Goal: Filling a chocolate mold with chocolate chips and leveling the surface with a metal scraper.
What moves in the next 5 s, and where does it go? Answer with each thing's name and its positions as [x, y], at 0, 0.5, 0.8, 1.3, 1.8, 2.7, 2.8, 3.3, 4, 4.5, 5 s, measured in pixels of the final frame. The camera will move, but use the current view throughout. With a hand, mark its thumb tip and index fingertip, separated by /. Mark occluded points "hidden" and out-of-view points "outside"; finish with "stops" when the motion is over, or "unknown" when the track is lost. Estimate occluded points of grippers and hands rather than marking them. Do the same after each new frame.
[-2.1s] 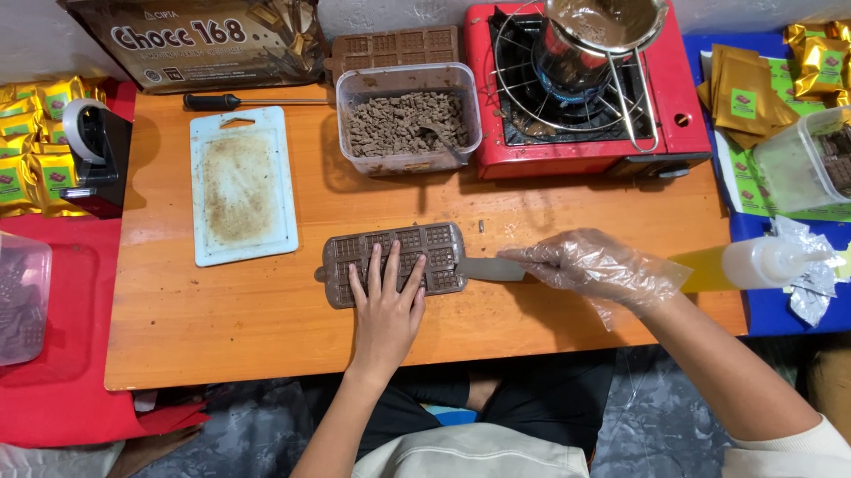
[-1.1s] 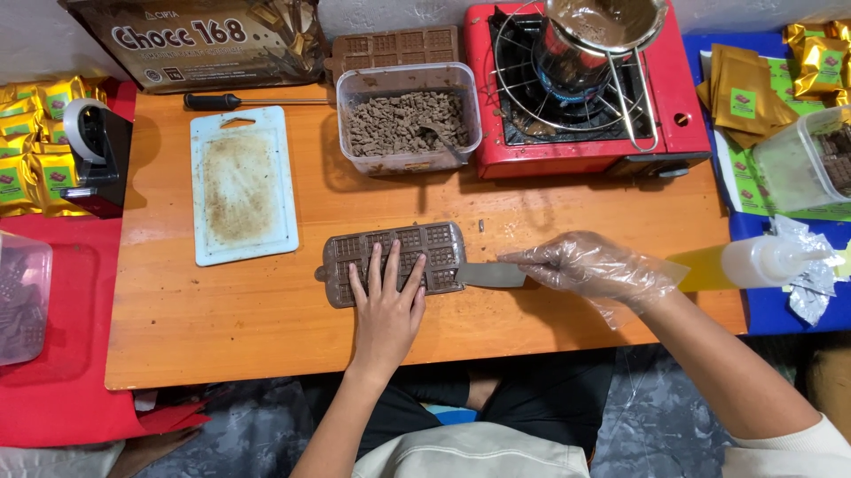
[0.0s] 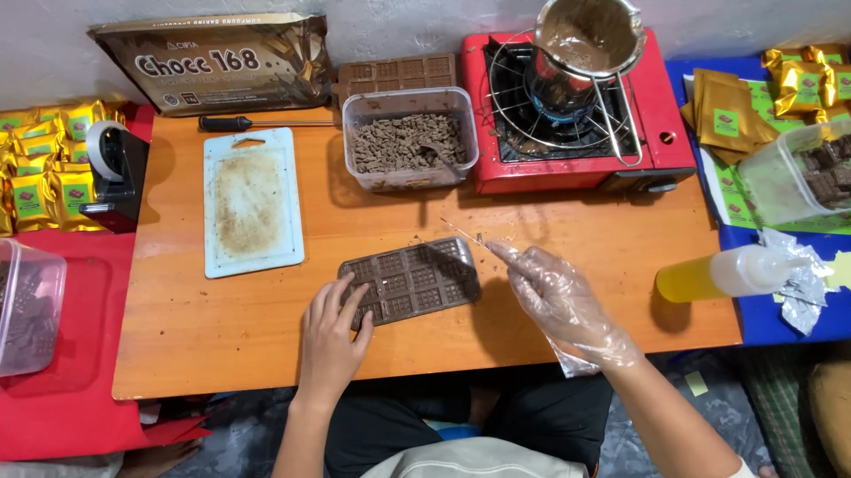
brown silicone chocolate mold: [408, 281] [414, 282] [414, 281] [414, 283] [420, 279] [427, 276] stops
metal scraper: [475, 239] [474, 285] [462, 285] [468, 277] [446, 279] [430, 291] [432, 295] [434, 300] [427, 276] stops
left hand: [369, 315]/[366, 286] [380, 315]/[374, 287] [386, 319]/[374, 292] [388, 322]/[374, 296] [378, 320]/[371, 288] [386, 319]/[378, 286] stops
right hand: [515, 276]/[493, 244] [514, 330]/[488, 298] [495, 342]/[469, 303] [483, 329]/[470, 291] [469, 331]/[453, 295] [477, 318]/[459, 302] [479, 321]/[458, 301] [483, 324]/[456, 304] [471, 304]/[458, 291] [468, 303]/[458, 293] [470, 304]/[466, 292]

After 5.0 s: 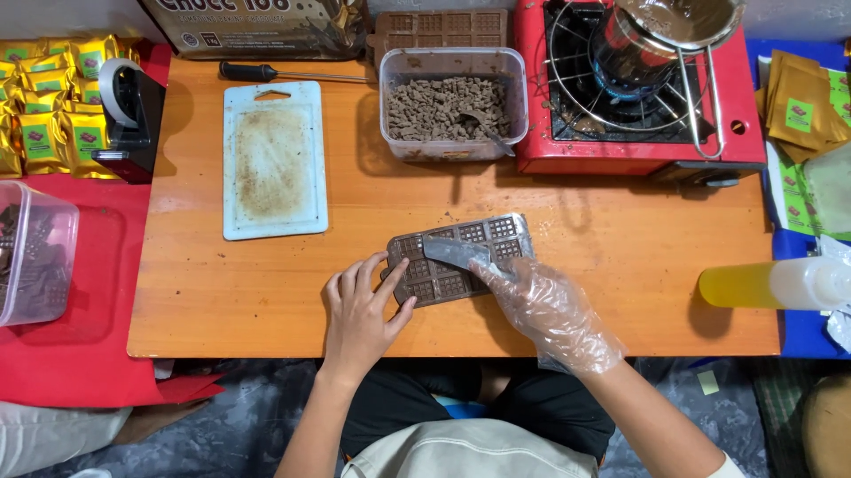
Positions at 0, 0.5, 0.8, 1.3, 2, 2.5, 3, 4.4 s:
metal scraper: [460, 255] [459, 252] [461, 252] [440, 276] [490, 287] [473, 291] [460, 317] [456, 293]
left hand: [412, 300]/[407, 265] [412, 300]/[408, 264] [412, 299]/[406, 263] [409, 302]/[398, 275] [405, 287]/[389, 267] [385, 277]/[378, 253] [409, 299]/[410, 267] [410, 300]/[392, 262]
right hand: [502, 291]/[498, 279] [495, 287]/[499, 277] [498, 292]/[497, 279] [491, 320]/[463, 293] [541, 335]/[505, 304] [529, 330]/[492, 305] [512, 348]/[480, 324] [502, 333]/[486, 311]

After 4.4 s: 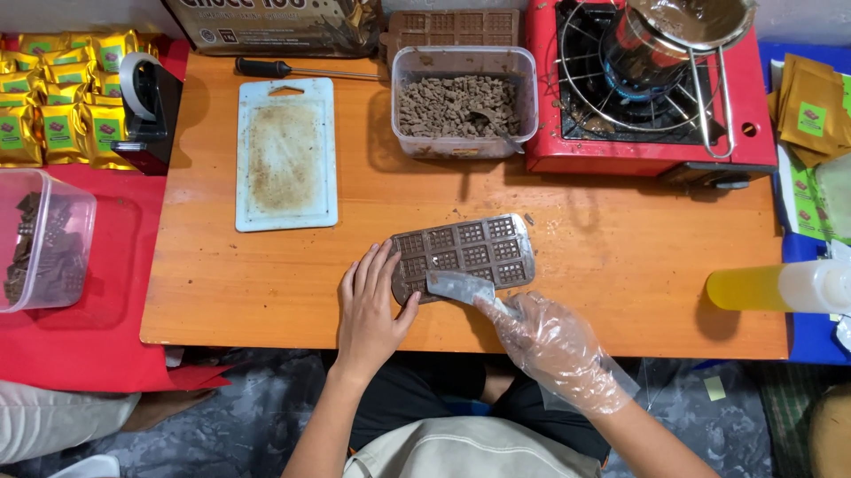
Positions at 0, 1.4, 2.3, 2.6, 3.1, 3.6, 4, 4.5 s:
metal scraper: [463, 288] [429, 282] [424, 264] [426, 278] [425, 284] [427, 282] [432, 277] [436, 284]
left hand: [417, 295]/[400, 256] [392, 292]/[382, 267] [402, 297]/[388, 278] [415, 306]/[402, 292] stops
right hand: [507, 329]/[492, 307] [467, 325]/[466, 313] [450, 311]/[454, 302] [464, 325]/[437, 291] [443, 338]/[430, 301] [453, 344]/[430, 297] [454, 344]/[431, 291] [472, 325]/[460, 317]

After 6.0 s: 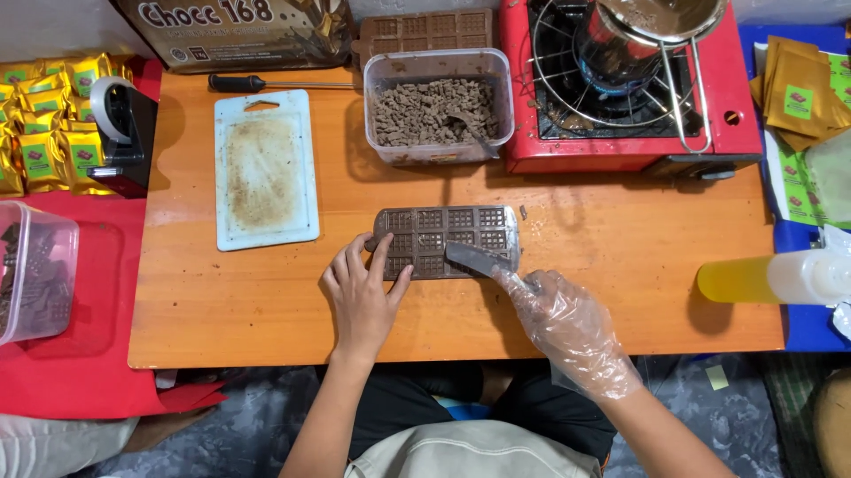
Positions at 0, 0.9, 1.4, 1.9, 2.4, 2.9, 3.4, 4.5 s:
metal scraper: [480, 260] [481, 273] [477, 258] [475, 248] [472, 238] [482, 218] [485, 223] [507, 230]
right hand: [524, 302]/[515, 289] [526, 309]/[518, 297] [516, 298]/[513, 288] [514, 289]/[509, 279] [505, 270]/[508, 261] [527, 224]/[500, 204] [532, 226]/[507, 210] [551, 261]/[528, 236]

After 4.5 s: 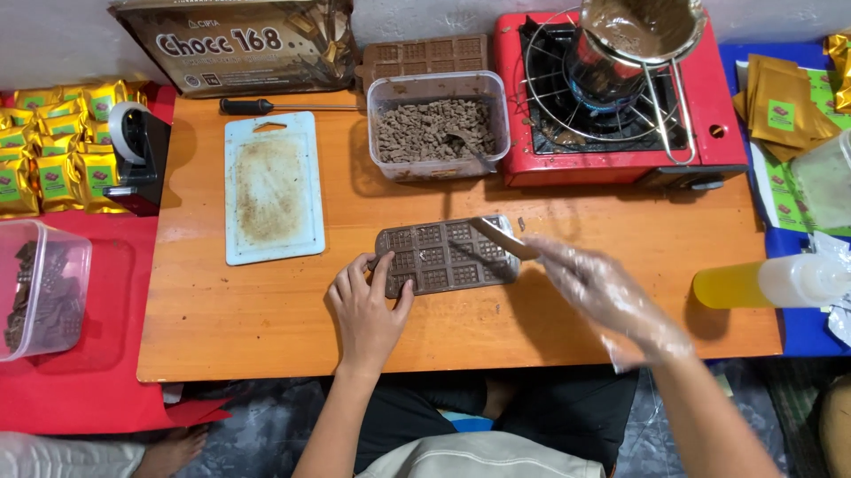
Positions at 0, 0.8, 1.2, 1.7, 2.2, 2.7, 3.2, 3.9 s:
metal scraper: [504, 239] [476, 307] [481, 311] [497, 300] [492, 304] [514, 291] [506, 294] [436, 324]
left hand: [406, 285]/[391, 259] [406, 298]/[389, 269] [407, 297]/[389, 270] [407, 299]/[390, 271] [407, 299]/[390, 271] [406, 299]/[390, 271] [407, 299]/[390, 270] [391, 304]/[394, 269]
right hand: [546, 267]/[524, 244] [497, 372]/[481, 327] [497, 374]/[485, 330] [510, 363]/[500, 320] [511, 362]/[499, 318] [530, 350]/[519, 305] [523, 354]/[510, 310] [465, 384]/[445, 341]

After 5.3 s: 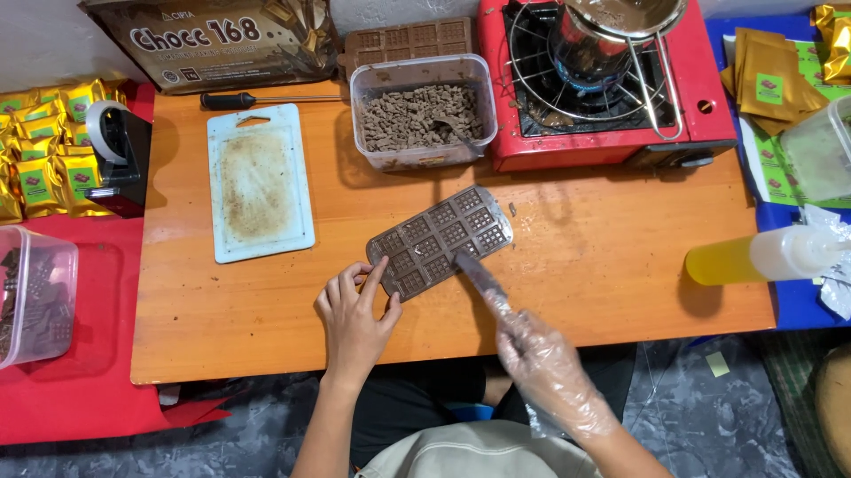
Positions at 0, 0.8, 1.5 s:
metal scraper: [483, 281] [462, 261] [408, 275]
left hand: [393, 296]/[385, 261] [393, 296]/[381, 261] [400, 299]/[375, 275]
right hand: [502, 338]/[486, 297] [478, 313]/[471, 306] [441, 333]/[417, 290]

